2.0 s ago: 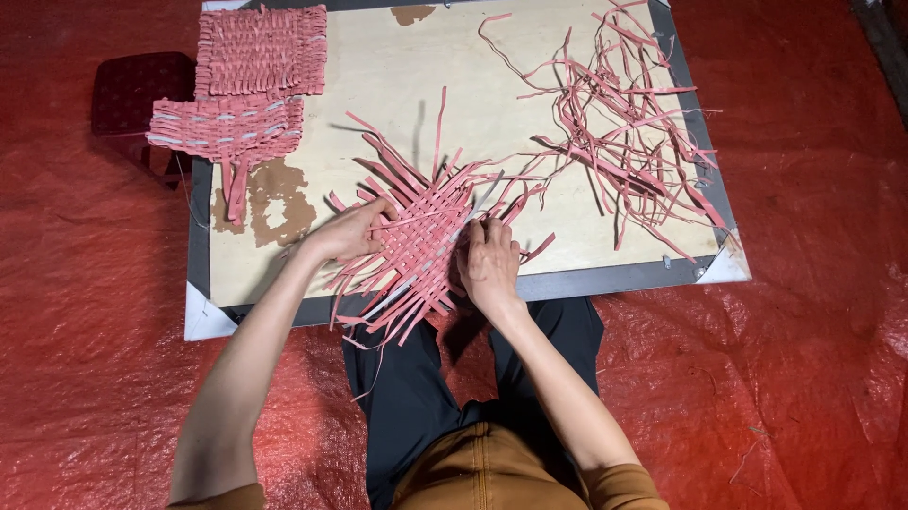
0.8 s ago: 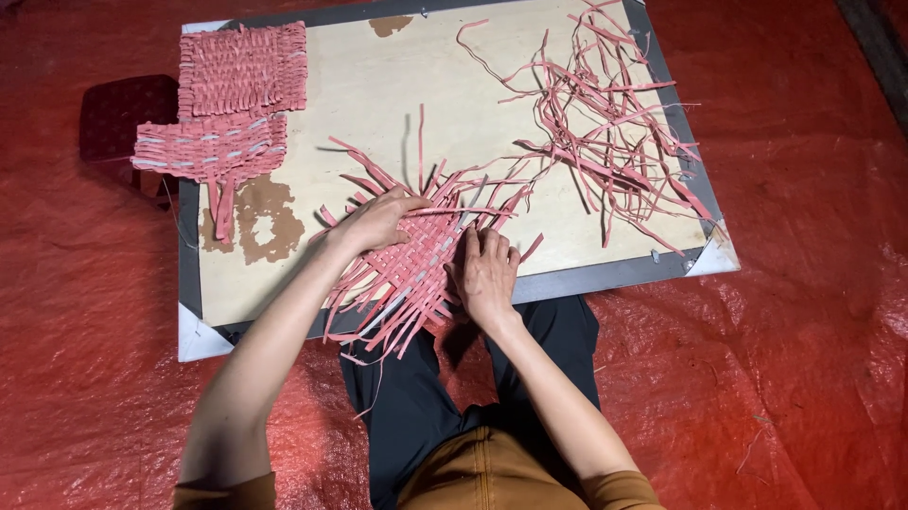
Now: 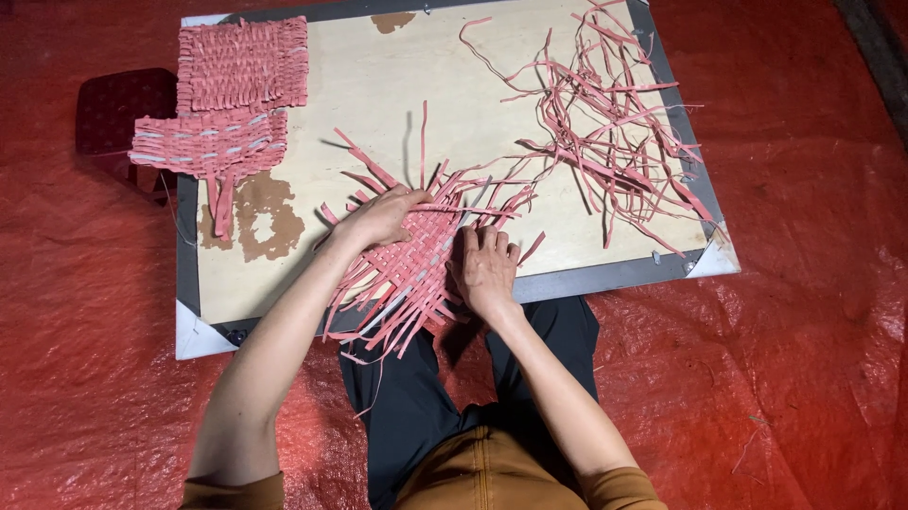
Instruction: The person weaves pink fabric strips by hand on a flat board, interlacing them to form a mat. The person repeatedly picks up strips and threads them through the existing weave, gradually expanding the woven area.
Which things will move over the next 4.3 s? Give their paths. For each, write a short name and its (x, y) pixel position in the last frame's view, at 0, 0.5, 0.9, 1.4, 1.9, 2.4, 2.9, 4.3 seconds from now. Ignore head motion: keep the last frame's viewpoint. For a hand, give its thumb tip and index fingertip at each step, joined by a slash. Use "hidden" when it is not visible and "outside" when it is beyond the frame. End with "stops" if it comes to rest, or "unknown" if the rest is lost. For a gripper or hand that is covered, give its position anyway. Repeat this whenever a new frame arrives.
right hand: (460, 272)/(470, 231) (465, 279)/(468, 231) (460, 272)/(466, 233) (493, 268)/(483, 227) (476, 262)/(473, 232) (472, 265)/(474, 235) (466, 260)/(465, 232) (480, 271)/(482, 232)

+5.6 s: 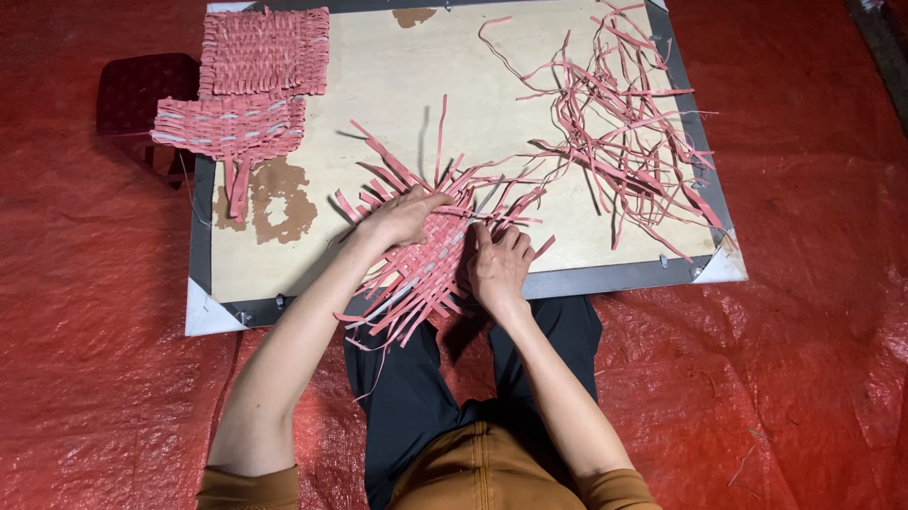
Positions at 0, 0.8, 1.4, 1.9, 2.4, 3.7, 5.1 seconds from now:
partly woven pink mat with loose strip ends: (430, 246) (431, 246) (430, 247) (432, 247) (434, 247) (438, 247) (401, 250)
left hand: (422, 246)/(449, 207) (421, 246)/(451, 206) (421, 246)/(449, 206) (421, 248)/(449, 207) (420, 250)/(450, 207) (433, 249)/(461, 209) (383, 228)/(418, 221)
right hand: (479, 261)/(478, 229) (479, 267)/(481, 229) (476, 266)/(479, 231) (475, 267)/(477, 233) (489, 268)/(489, 234) (478, 233)/(479, 225) (530, 175)/(515, 167)

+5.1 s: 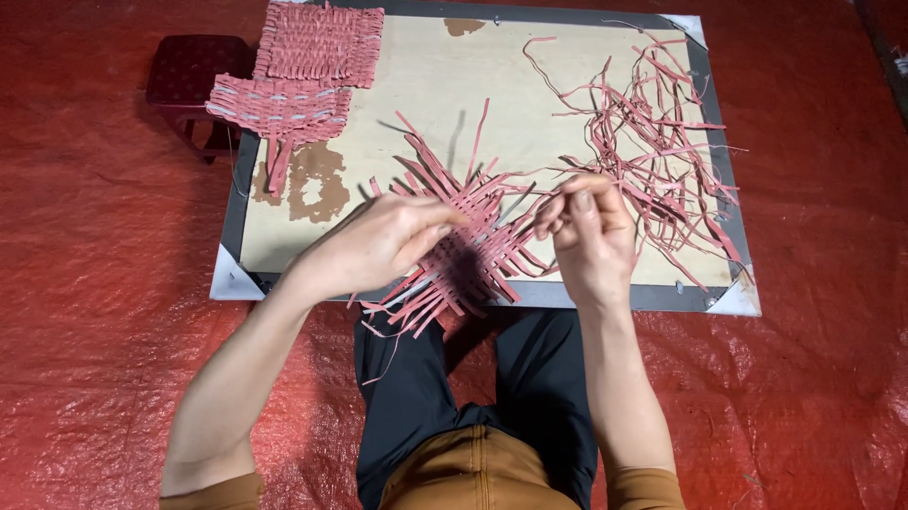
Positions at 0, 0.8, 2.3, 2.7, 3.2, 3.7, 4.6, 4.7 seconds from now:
partly woven pink mat with loose strip ends: (457, 244) (457, 244) (444, 245) (442, 245) (438, 244) stops
left hand: (443, 221)/(475, 220) (409, 226)/(429, 215) (417, 200)/(431, 195) (419, 199)/(432, 194) (424, 206)/(437, 203) (419, 208)/(431, 199) (419, 201)/(416, 187) (422, 200)/(418, 187)
right hand: (582, 191)/(568, 181) (456, 208)/(448, 201) (499, 208)/(481, 202) (467, 235)/(453, 235) (465, 238)/(455, 232) (458, 224)/(453, 203) stops

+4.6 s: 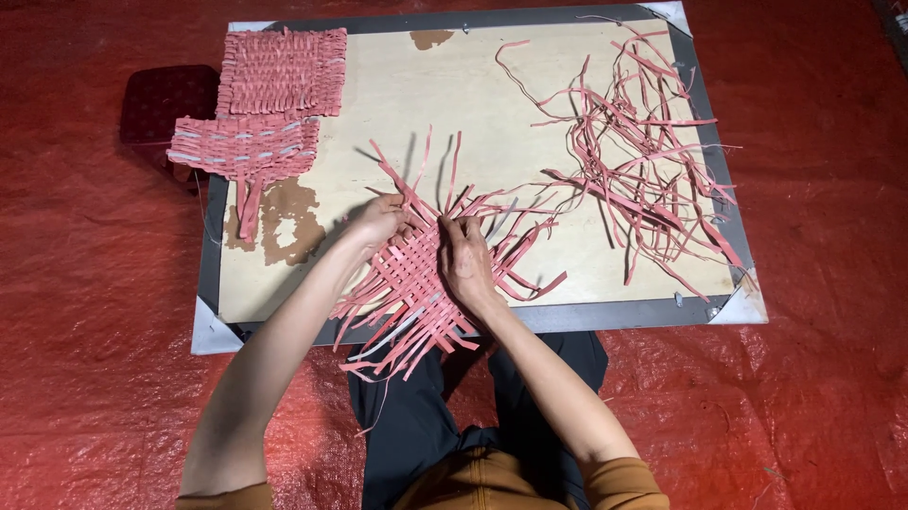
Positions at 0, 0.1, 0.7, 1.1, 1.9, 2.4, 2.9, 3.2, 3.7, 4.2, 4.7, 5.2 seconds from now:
left hand: (406, 214)/(402, 200) (409, 213)/(404, 199) (406, 209)/(419, 195) (403, 214)/(427, 201) (401, 224)/(410, 219) (394, 225)/(403, 218) (399, 222)/(407, 212) (401, 223)/(420, 207) (405, 220)/(416, 215) (407, 221)/(415, 212) (408, 221)/(420, 207) (408, 223)/(423, 207)
right hand: (446, 241)/(440, 222) (445, 242)/(440, 221) (438, 243)/(432, 213) (429, 236)/(432, 209) (436, 238)/(435, 202) stops

